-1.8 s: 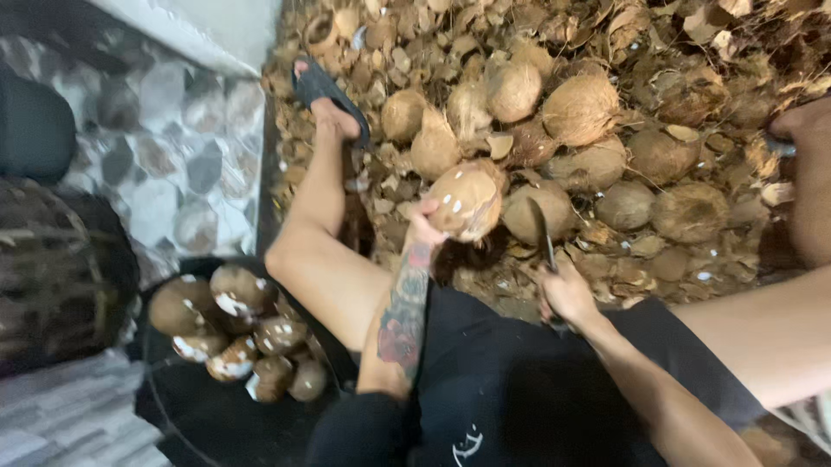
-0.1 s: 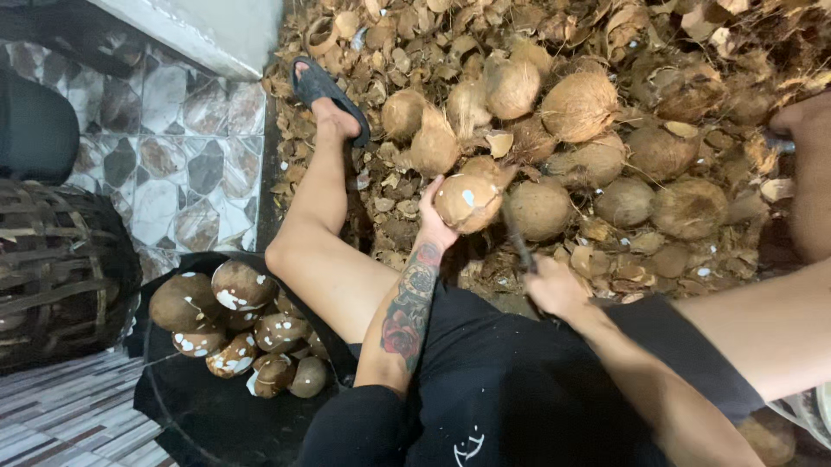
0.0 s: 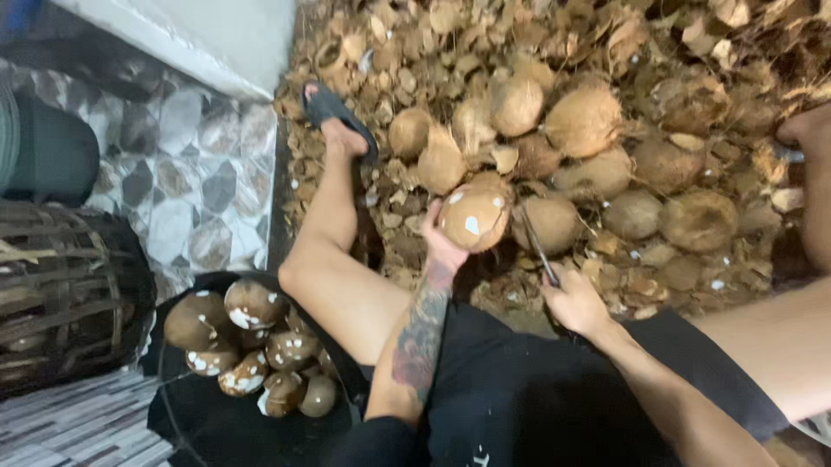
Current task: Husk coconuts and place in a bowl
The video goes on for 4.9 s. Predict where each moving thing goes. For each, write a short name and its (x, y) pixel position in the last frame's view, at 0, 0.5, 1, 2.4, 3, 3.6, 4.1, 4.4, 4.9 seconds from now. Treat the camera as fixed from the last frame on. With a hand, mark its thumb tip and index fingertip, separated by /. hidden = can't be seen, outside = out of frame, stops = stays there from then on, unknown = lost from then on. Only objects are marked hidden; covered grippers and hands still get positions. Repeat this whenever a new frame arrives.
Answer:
curved machete: (538, 249) (524, 252) (513, 249) (525, 240) (538, 239) (558, 234) (522, 250) (641, 371) (637, 258)
left hand: (439, 192)/(466, 187) (449, 195)/(467, 196) (455, 194)/(471, 199) (451, 193)/(468, 190) (461, 200)/(479, 196) (456, 199)/(474, 201) (446, 191)/(467, 189) (453, 192)/(469, 194) (436, 194)/(462, 191)
right hand: (545, 282)/(546, 288) (520, 302)/(529, 304) (531, 296)/(540, 302) (540, 304)/(545, 302) (540, 304)/(545, 308) (546, 301)/(548, 305) (531, 300)/(532, 303) (534, 323)/(539, 329) (547, 280)/(548, 290)

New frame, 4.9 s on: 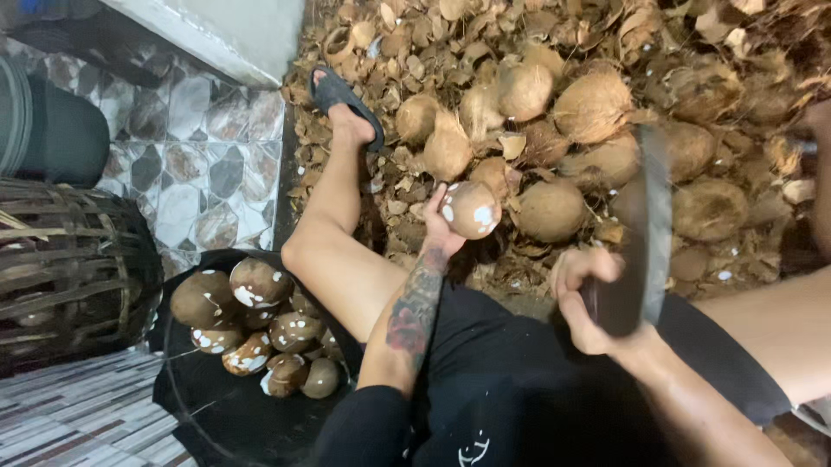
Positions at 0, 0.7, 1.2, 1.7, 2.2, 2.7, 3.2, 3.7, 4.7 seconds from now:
shelled coconut with white spots: (470, 209) (467, 200) (465, 221) (469, 221) (478, 215) (473, 214) (476, 214) (477, 210) (488, 212)
curved machete: (643, 240) (575, 241) (556, 250) (533, 252) (525, 257) (528, 253) (525, 247) (506, 247) (536, 226)
left hand: (441, 188)/(467, 186) (438, 188)/(462, 185) (439, 186)/(466, 188) (447, 188)/(466, 191) (455, 186)/(468, 187) (447, 184)/(468, 187) (459, 189)/(476, 194) (458, 188)/(475, 190) (470, 184)/(485, 189)
right hand: (553, 264)/(554, 275) (544, 286)/(549, 295) (546, 283)/(553, 284) (545, 295)/(547, 282) (542, 298)/(538, 277) (539, 285)/(540, 264) (542, 290)/(537, 261) (540, 294)/(530, 268) (545, 270)/(546, 271)

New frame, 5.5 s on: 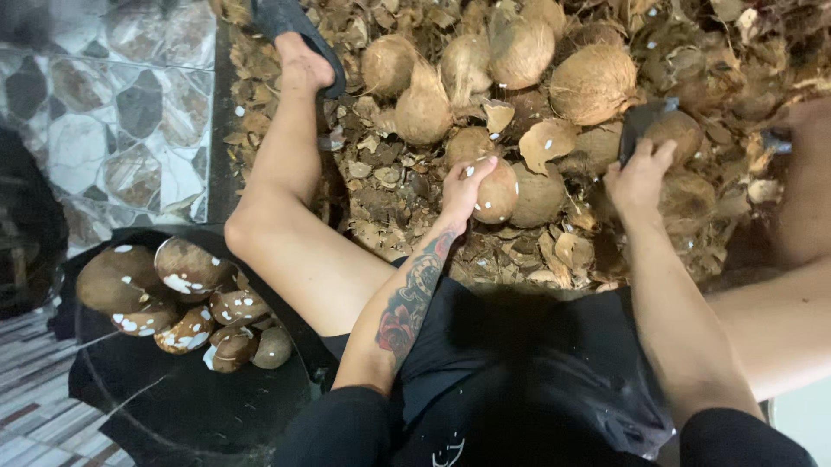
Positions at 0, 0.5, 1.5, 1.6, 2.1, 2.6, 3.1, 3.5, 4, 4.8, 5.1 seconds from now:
shelled coconut with white spots: (491, 189) (499, 184) (526, 175) (524, 184) (524, 186) (267, 280) (222, 380) (281, 378) (297, 360) (298, 355) (299, 353)
curved machete: (636, 134) (642, 149) (632, 138) stops
left hand: (496, 165)/(486, 170) (510, 158)/(498, 167) (496, 153)/(498, 165) (492, 155)/(490, 173) (508, 174)/(504, 156) (252, 234)/(192, 190) (230, 346)/(223, 333) (268, 404)/(284, 396) (310, 340)/(293, 346) (332, 162)/(323, 147) (446, 170)/(434, 159)
right hand: (617, 172)/(644, 146) (622, 189)/(639, 158) (522, 169)/(557, 140) (514, 175)/(554, 144) (530, 180)/(543, 148) (252, 312)/(244, 225) (239, 330)/(244, 326) (264, 323)/(268, 309) (263, 332)/(267, 316) (636, 78)/(632, 60) (500, 122)/(503, 104)

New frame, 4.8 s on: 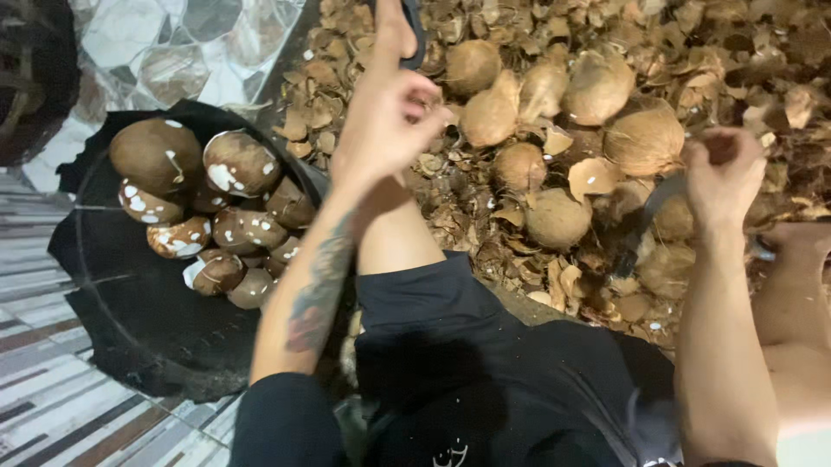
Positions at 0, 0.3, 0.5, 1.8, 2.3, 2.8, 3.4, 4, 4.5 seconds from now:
pear-shaped coconut with husk tuft: (491, 113) (491, 113) (494, 121) (550, 250) (547, 239) (550, 229) (541, 228) (549, 245) (530, 276)
left hand: (444, 118)/(441, 103) (510, 174)/(499, 162) (502, 178)/(493, 165) (576, 243)/(582, 224) (571, 292)/(567, 232) (569, 282)/(578, 221) (566, 276)/(570, 224) (556, 307)/(588, 252) (574, 314)/(571, 270)
right hand: (696, 155)/(697, 141) (568, 153)/(574, 140) (509, 114)/(510, 82) (604, 267)/(641, 234) (606, 245)/(602, 231) (607, 239)/(618, 231) (594, 232)/(596, 237) (599, 238)/(598, 233) (602, 252)/(593, 252)

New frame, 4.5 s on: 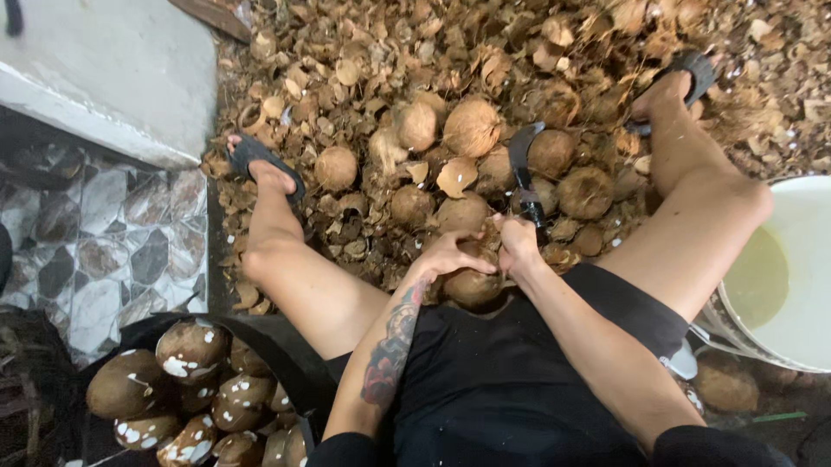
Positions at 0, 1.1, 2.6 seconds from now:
pear-shaped coconut with husk tuft: (474, 275) (456, 244) (433, 166)
left hand: (495, 276)/(482, 246) (445, 253)/(450, 213) (451, 178)/(426, 150)
right hand: (494, 216)/(492, 222) (482, 210)/(480, 195) (609, 100)/(621, 92)

